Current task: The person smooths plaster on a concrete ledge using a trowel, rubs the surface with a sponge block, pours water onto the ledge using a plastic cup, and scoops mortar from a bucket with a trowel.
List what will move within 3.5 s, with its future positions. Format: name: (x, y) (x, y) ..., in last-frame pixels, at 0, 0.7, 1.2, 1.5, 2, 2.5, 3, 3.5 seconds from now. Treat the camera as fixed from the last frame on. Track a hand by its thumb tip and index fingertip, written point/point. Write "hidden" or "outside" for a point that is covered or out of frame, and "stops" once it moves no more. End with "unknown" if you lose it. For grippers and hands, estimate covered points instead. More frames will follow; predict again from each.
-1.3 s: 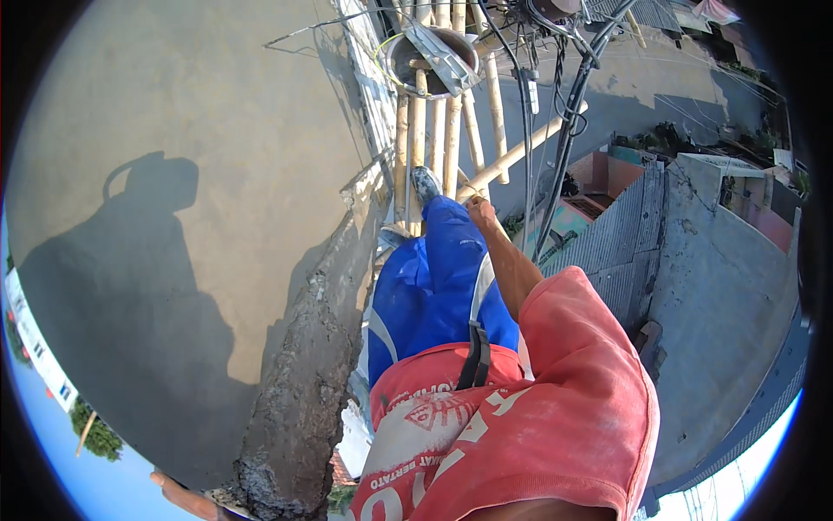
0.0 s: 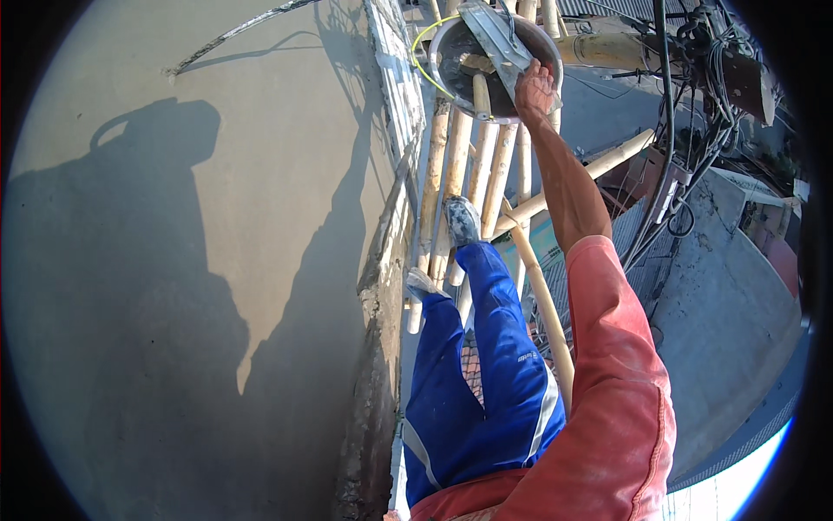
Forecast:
long grey rectangular plastering trowel (float): (498, 46) (477, 267) (405, 472) outside (421, 378) hidden hidden hidden
left hand: (172, 479)/(166, 445) outside unknown
right hand: (515, 74)/(534, 58) (505, 258)/(470, 264) (419, 467)/(429, 457) outside (438, 379)/(451, 363) unknown

